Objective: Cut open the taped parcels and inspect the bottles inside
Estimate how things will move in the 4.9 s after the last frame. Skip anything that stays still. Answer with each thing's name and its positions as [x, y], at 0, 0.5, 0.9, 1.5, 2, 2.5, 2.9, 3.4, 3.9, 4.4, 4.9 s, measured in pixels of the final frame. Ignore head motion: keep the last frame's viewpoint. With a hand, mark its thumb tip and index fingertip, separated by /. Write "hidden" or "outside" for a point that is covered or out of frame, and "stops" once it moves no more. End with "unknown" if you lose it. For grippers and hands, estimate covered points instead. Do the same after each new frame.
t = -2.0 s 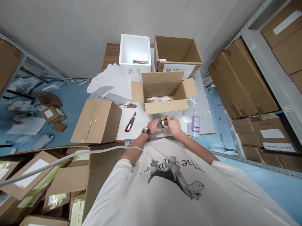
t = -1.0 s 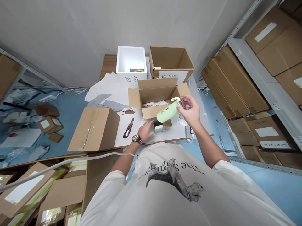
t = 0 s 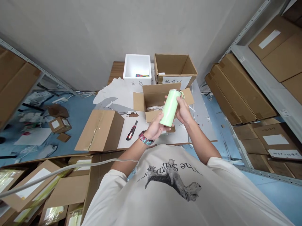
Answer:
light green bottle: [170, 108] [170, 108] [172, 109] [172, 110] [169, 114] [171, 115] [176, 121] [175, 123] [167, 127] [164, 131] [163, 130]
small white product box: [166, 130] [166, 130] [166, 130] [166, 130] [166, 130] [166, 130] [162, 130] [162, 129] [162, 132] stops
left hand: [165, 113]/[170, 111] [166, 116]/[164, 109] [165, 116]/[166, 111] [162, 114]/[171, 115] [166, 125]/[163, 112] [162, 128]/[159, 115] [158, 130]/[161, 129] [163, 131]/[162, 125] [165, 135]/[163, 125] [163, 137]/[164, 126] [162, 136]/[163, 125]
right hand: [177, 96]/[171, 94] [177, 99]/[174, 91] [180, 97]/[176, 89] [180, 97]/[175, 91] [177, 103]/[175, 98] [180, 111]/[180, 104] [182, 120]/[186, 111] [178, 125]/[181, 116] [167, 130]/[169, 121] [164, 132]/[165, 127] [161, 132]/[163, 129]

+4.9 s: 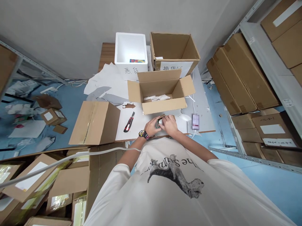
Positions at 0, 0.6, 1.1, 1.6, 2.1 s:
small white product box: [159, 124] [162, 122] [161, 121] [162, 122] [174, 119]
left hand: [160, 128]/[161, 117] [161, 128]/[161, 115] [162, 126]/[160, 119] [161, 127]/[159, 119] [171, 126]/[170, 116]
right hand: [159, 124]/[161, 121] [176, 117]/[172, 115] [165, 124]/[162, 115] [163, 128]/[159, 116] [174, 125]/[176, 109]

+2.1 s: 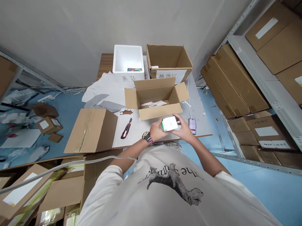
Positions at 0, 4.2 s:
small white product box: [170, 124] [167, 66]
right hand: [170, 130]/[171, 114] [187, 92]/[189, 89]

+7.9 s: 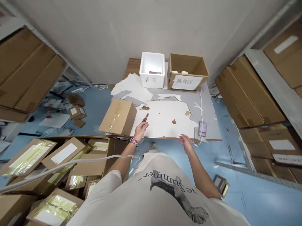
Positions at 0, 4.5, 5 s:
left hand: [148, 125]/[148, 124] [157, 110]/[157, 110] [158, 115]/[158, 113]
right hand: [182, 135]/[182, 135] [185, 109]/[187, 108] [186, 115]/[186, 113]

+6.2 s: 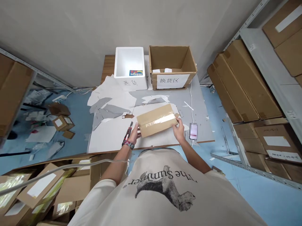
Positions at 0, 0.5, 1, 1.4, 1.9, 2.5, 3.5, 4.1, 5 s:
small taped cardboard parcel: [157, 121] [154, 126] [157, 127] [157, 122] stops
red and black utility knife: [127, 134] [127, 134] [127, 134] [127, 134] [126, 130] [151, 122] [169, 120] [184, 122] [177, 121]
left hand: [136, 121]/[142, 124] [132, 126]/[136, 127] [142, 129]/[142, 129] [139, 132]/[140, 129] [130, 134]/[126, 135] [134, 127]/[135, 124] [142, 126]/[141, 124] [143, 126]/[136, 118] [143, 126]/[138, 118]
right hand: [173, 124]/[174, 117] [174, 128]/[173, 123] [175, 122]/[173, 120] [177, 125]/[175, 127] [177, 125]/[177, 124] [149, 117]/[153, 118] [173, 122]/[169, 121] [187, 124]/[183, 121] [181, 122]/[178, 121]

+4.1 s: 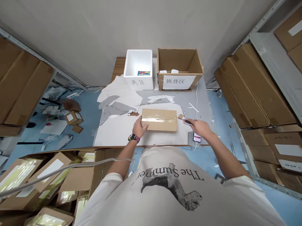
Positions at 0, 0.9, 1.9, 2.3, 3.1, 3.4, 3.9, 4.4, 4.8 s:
red and black utility knife: [188, 122] [181, 120] [182, 118] [176, 109] [189, 125] [188, 123] [191, 129] [184, 117] [179, 117]
left hand: [147, 123]/[141, 115] [147, 123]/[142, 115] [165, 131]/[165, 118] [166, 132]/[166, 120] [166, 132]/[167, 119] [166, 132]/[168, 118] [166, 132]/[168, 118] [166, 119]/[165, 110] [166, 119]/[167, 110]
right hand: [191, 124]/[187, 121] [185, 122]/[182, 121] [180, 121]/[179, 115] [172, 117]/[174, 110] [185, 127]/[183, 127] [185, 126]/[184, 126] [187, 130]/[187, 132] [178, 121]/[181, 116] [174, 120]/[177, 114]

